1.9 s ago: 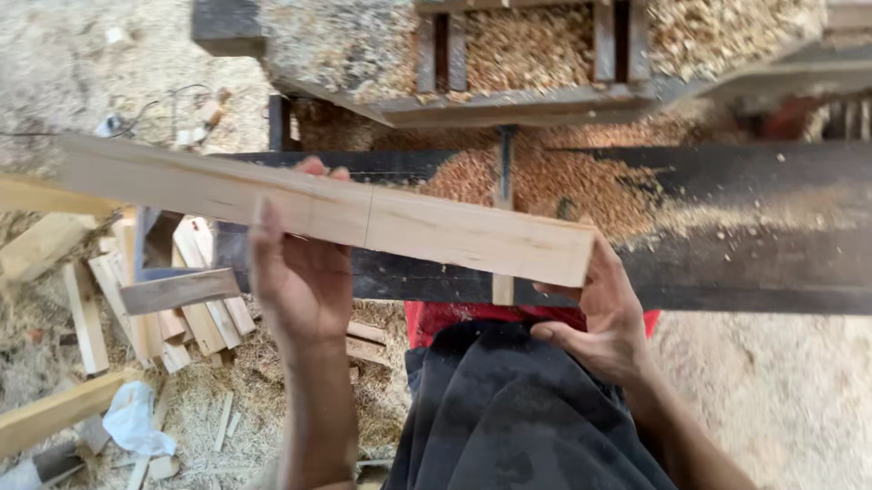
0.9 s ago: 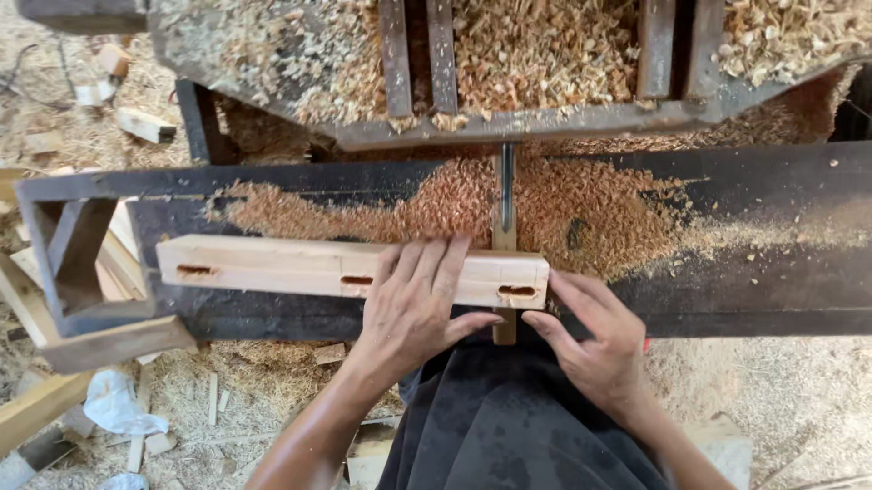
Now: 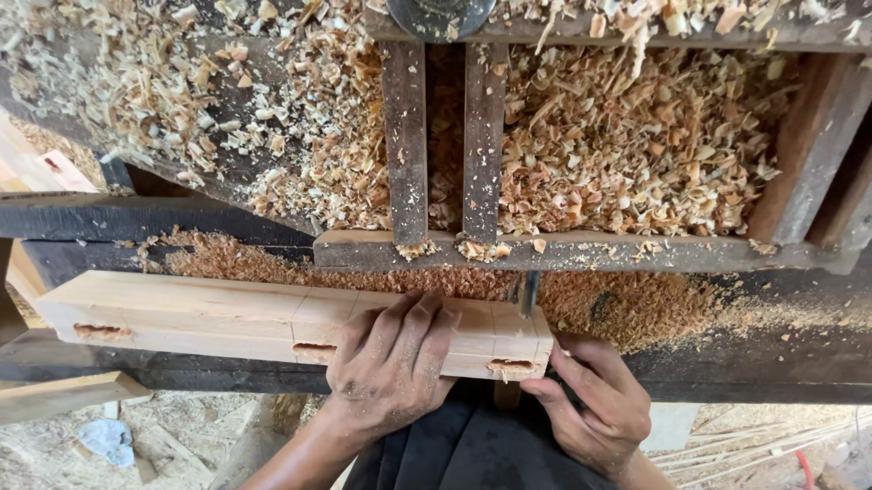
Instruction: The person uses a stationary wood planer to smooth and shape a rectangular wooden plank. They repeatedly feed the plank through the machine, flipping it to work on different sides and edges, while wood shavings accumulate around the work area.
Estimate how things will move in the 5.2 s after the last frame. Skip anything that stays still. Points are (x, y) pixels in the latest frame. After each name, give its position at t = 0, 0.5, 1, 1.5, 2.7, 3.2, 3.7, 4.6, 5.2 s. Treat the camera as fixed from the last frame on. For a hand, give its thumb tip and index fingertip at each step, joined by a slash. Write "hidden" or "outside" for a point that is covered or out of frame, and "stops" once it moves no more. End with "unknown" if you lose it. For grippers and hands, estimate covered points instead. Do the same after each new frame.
pale wooden plank with mortise slots: (300, 324) (306, 322) (305, 303) (318, 330) (324, 323) (329, 332) (337, 330) (339, 314) (344, 332)
left hand: (433, 345)/(443, 302) (440, 340)/(448, 290) (460, 320)/(453, 262) (461, 355)/(454, 303) (469, 329)/(457, 279) (475, 356)/(470, 306) (479, 339)/(471, 296) (475, 327)/(470, 274) (481, 344)/(479, 300)
right hand: (523, 379)/(551, 343) (530, 368)/(557, 329) (543, 324)/(563, 297) (539, 369)/(561, 336) (543, 352)/(568, 317) (549, 370)/(572, 341) (551, 374)/(577, 335) (559, 343)/(583, 310) (558, 374)/(581, 311)

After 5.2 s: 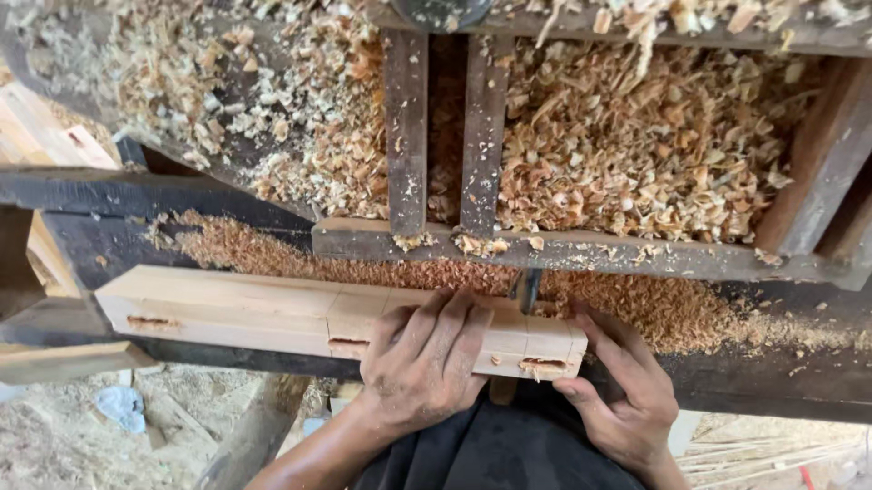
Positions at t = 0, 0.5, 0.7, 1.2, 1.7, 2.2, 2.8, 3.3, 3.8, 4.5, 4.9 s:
pale wooden plank with mortise slots: (341, 321) (340, 315) (340, 323) (349, 322) (352, 310) (351, 311) (346, 298) (334, 316) (332, 310) (325, 302) (318, 300)
left hand: (475, 343)/(477, 300) (483, 335)/(472, 289) (480, 351)/(476, 304) (483, 344)/(479, 297) (487, 316)/(474, 274) (488, 327)/(479, 276) (482, 332)/(475, 286) (463, 339)/(467, 284) (468, 332)/(468, 280) (459, 329)/(456, 278) (458, 320)/(454, 272)
right hand: (551, 380)/(580, 317) (553, 364)/(583, 308) (551, 379)/(579, 323) (556, 375)/(582, 317) (555, 350)/(579, 298) (561, 349)/(588, 298) (567, 351)/(588, 315) (552, 352)/(573, 306) (550, 347)/(569, 298) (538, 347)/(562, 306) (536, 341)/(560, 301)

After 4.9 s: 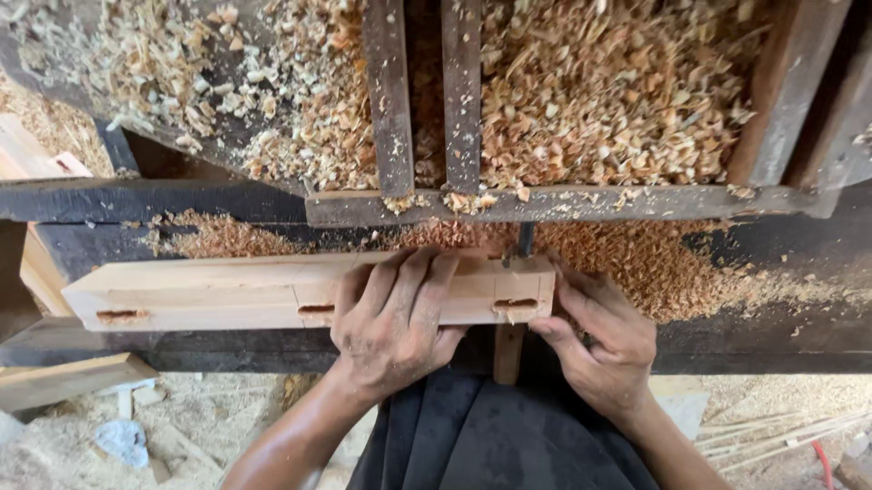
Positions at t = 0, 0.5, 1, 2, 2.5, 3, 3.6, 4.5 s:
pale wooden plank with mortise slots: (313, 290) (339, 287) (337, 294) (320, 345) (325, 344) (452, 337) (487, 319) (491, 312)
left hand: (456, 300)/(447, 249) (478, 299)/(474, 245) (472, 311)/(469, 257) (466, 367)/(439, 347) (327, 365)/(213, 345) (420, 360)/(390, 295) (434, 342)/(422, 291) (412, 305)/(428, 274)
right hand: (535, 317)/(555, 275) (563, 310)/(582, 269) (546, 330)/(569, 291) (519, 372)/(531, 321) (573, 305)/(570, 304) (612, 364)/(634, 306) (564, 344)/(591, 294) (578, 330)/(600, 298)

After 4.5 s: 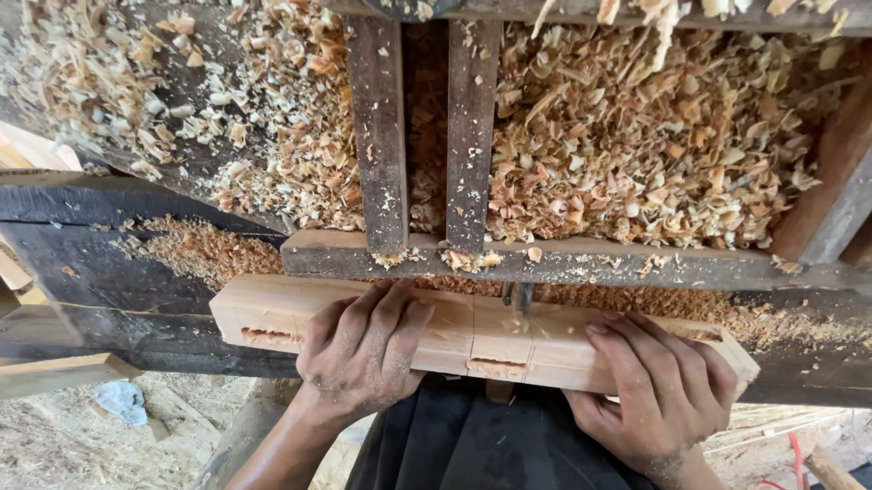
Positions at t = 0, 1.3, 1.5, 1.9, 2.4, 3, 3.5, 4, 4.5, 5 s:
pale wooden plank with mortise slots: (484, 336) (453, 303) (489, 306) (478, 335) (485, 338) (483, 329) (502, 307) (499, 339) (503, 331) (512, 305)
left hand: (400, 324)/(418, 293) (398, 309)/(397, 250) (408, 305)/(416, 254) (421, 334)/(418, 291) (400, 329)/(412, 287) (396, 319)/(412, 278) (430, 318)/(409, 276) (422, 344)/(426, 294) (416, 333)/(426, 283) (431, 301)/(425, 260)
right hand: (574, 357)/(600, 327) (578, 340)/(593, 291) (558, 362)/(595, 324) (560, 373)/(590, 332) (569, 353)/(591, 321) (569, 345)/(597, 310) (582, 302)/(597, 262) (578, 360)/(612, 325) (579, 350)/(612, 315) (589, 328)/(626, 280)

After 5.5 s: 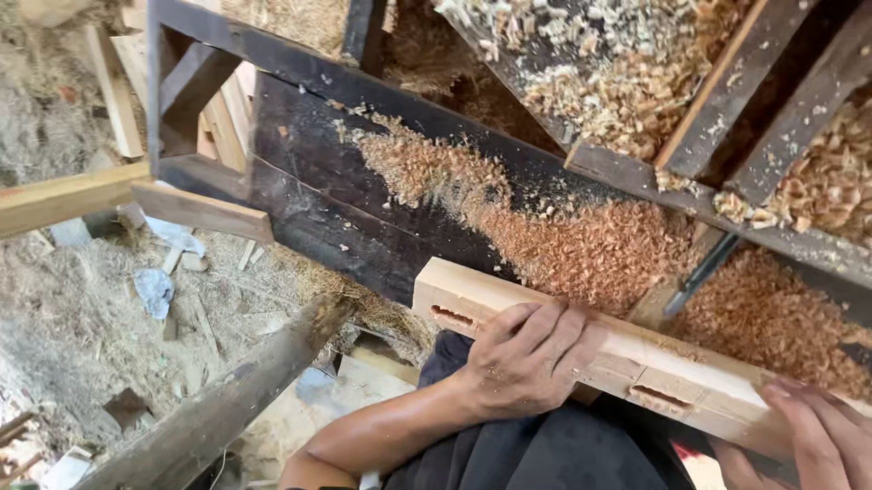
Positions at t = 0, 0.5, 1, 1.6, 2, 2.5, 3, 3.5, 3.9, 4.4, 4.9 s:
pale wooden plank with mortise slots: (654, 370) (664, 368) (666, 357) (668, 356) (673, 349) (663, 351) (651, 320) (649, 322) (669, 339) (660, 317) (646, 313)
left hand: (577, 356)/(597, 315) (574, 335)/(618, 298) (587, 314)/(618, 285) (582, 312)/(619, 283) (586, 300)/(624, 273) (574, 328)/(606, 286) (571, 315)/(598, 269) (552, 317)/(566, 300) (569, 316)/(625, 270) (587, 303)/(625, 258) (566, 281)/(611, 235)
right hand: (727, 423)/(771, 379) (714, 409)/(774, 391) (717, 406)/(770, 391) (713, 406)/(774, 388) (723, 397)/(780, 377) (726, 397)/(781, 367) (700, 389)/(755, 365) (739, 379)/(775, 351) (738, 389)/(783, 366) (706, 384)/(762, 376) (699, 366)/(769, 340)

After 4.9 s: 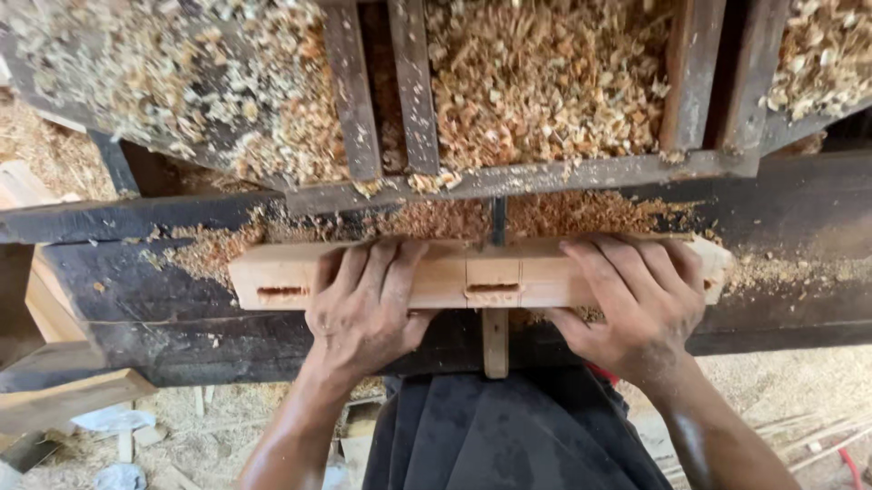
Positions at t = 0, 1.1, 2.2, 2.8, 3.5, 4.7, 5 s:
pale wooden plank with mortise slots: (482, 275) (474, 272) (509, 270) (640, 362) (489, 376) hidden hidden
left hand: (413, 283)/(413, 229) (430, 290)/(406, 235) (438, 272)/(429, 226) unknown
right hand: (551, 293)/(576, 245) (555, 293)/(562, 246) (575, 281)/(595, 235) (560, 374)/(573, 337) (596, 457)/(662, 482) (501, 327)/(486, 292) (533, 325)/(515, 293)

